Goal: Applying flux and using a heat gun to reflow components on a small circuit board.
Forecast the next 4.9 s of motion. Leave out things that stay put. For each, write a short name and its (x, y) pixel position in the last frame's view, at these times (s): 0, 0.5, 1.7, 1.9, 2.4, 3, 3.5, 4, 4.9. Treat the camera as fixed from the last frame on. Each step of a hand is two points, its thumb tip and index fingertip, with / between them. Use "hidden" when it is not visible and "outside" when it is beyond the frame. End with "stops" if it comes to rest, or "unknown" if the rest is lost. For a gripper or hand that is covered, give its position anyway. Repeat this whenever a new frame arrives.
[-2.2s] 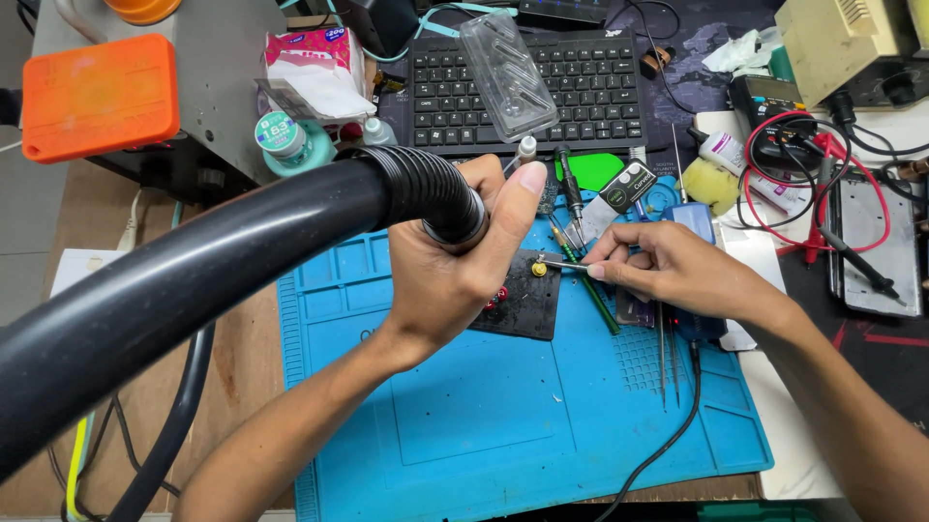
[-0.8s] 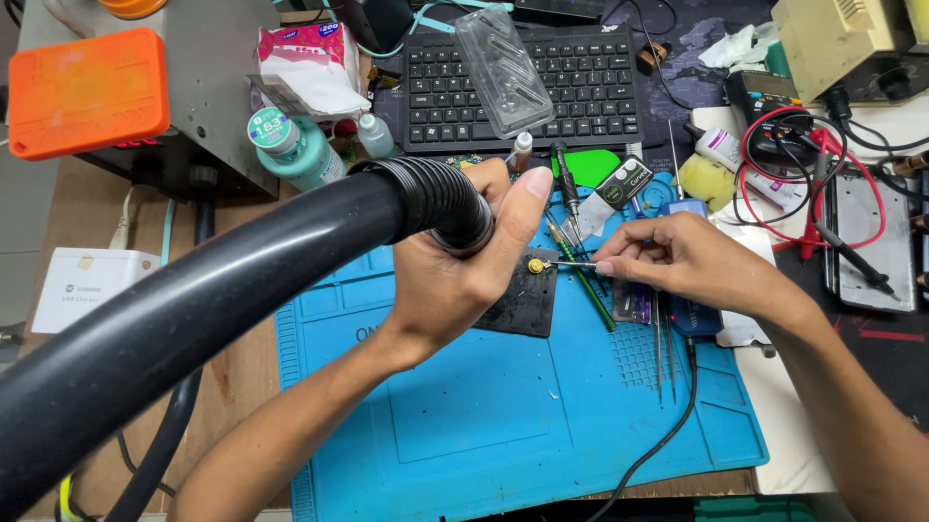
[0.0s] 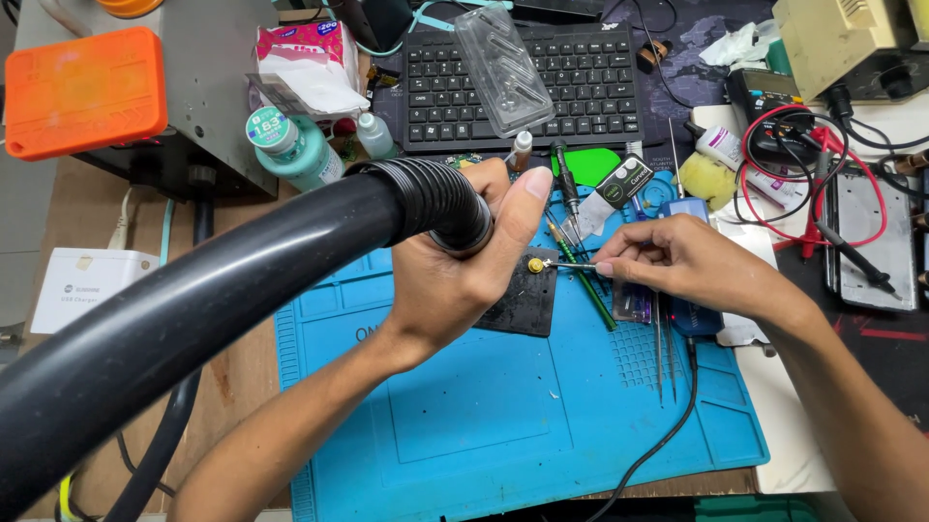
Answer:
right hand: (598, 269)/(597, 282) (596, 266)/(597, 280) (602, 267)/(589, 262) (603, 264)/(592, 263) (592, 271)/(581, 272) stops

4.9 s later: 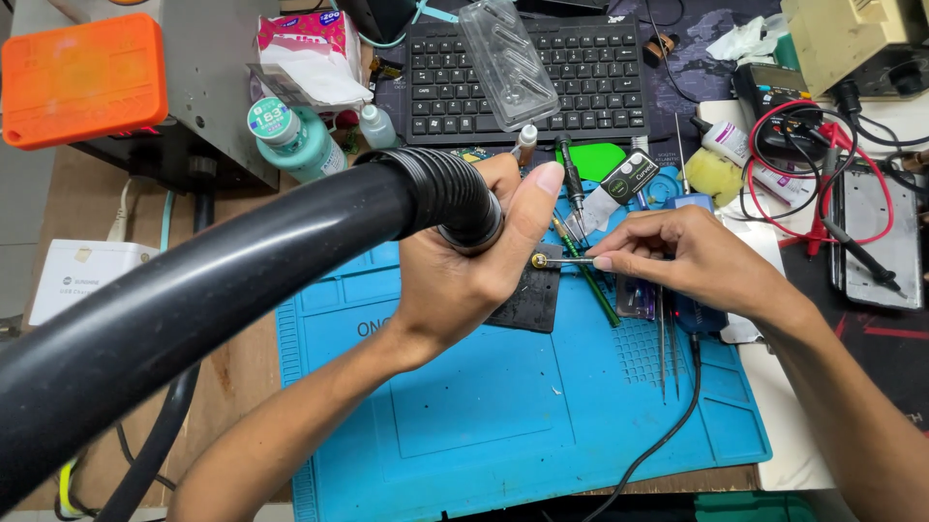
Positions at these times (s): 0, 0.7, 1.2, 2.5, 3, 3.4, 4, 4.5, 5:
metal tweezers: (589, 261) (590, 259) (589, 260) (589, 260) (589, 260) (589, 261) (585, 263) (562, 275) (577, 279)
right hand: (598, 264)/(589, 267) (600, 262)/(593, 266) (600, 265)/(591, 266) (600, 264)/(590, 266) (600, 264)/(593, 265) (599, 265)/(591, 267) (595, 267)/(583, 270) (574, 278)/(561, 279) (589, 285)/(579, 287)

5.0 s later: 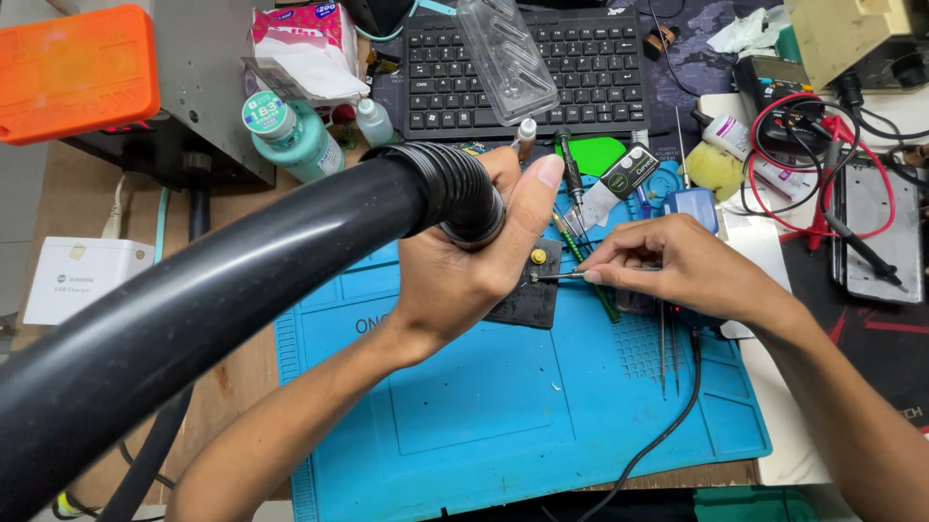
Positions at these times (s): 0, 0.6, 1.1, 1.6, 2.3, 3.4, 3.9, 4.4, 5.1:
black heat gun with hose: (463, 191) (460, 191) (459, 193) (455, 189) (453, 185) (450, 181) (440, 174) stops
metal tweezers: (578, 274) (589, 277) (569, 280) (566, 280) (564, 280) (562, 280) (592, 209) (626, 246) (581, 285)
left hand: (553, 168)/(479, 235) (553, 169)/(475, 234) (553, 170)/(485, 234) (550, 168)/(477, 233) (548, 166)/(479, 235) (548, 163)/(479, 233) (541, 156)/(466, 228) stops
right hand: (589, 280)/(580, 282) (600, 288)/(597, 289) (560, 294)/(546, 270) (552, 290)/(541, 270) (551, 290)/(540, 269) (551, 291)/(540, 270) (620, 218)/(599, 226) (595, 248)/(577, 237) (558, 282)/(549, 269)

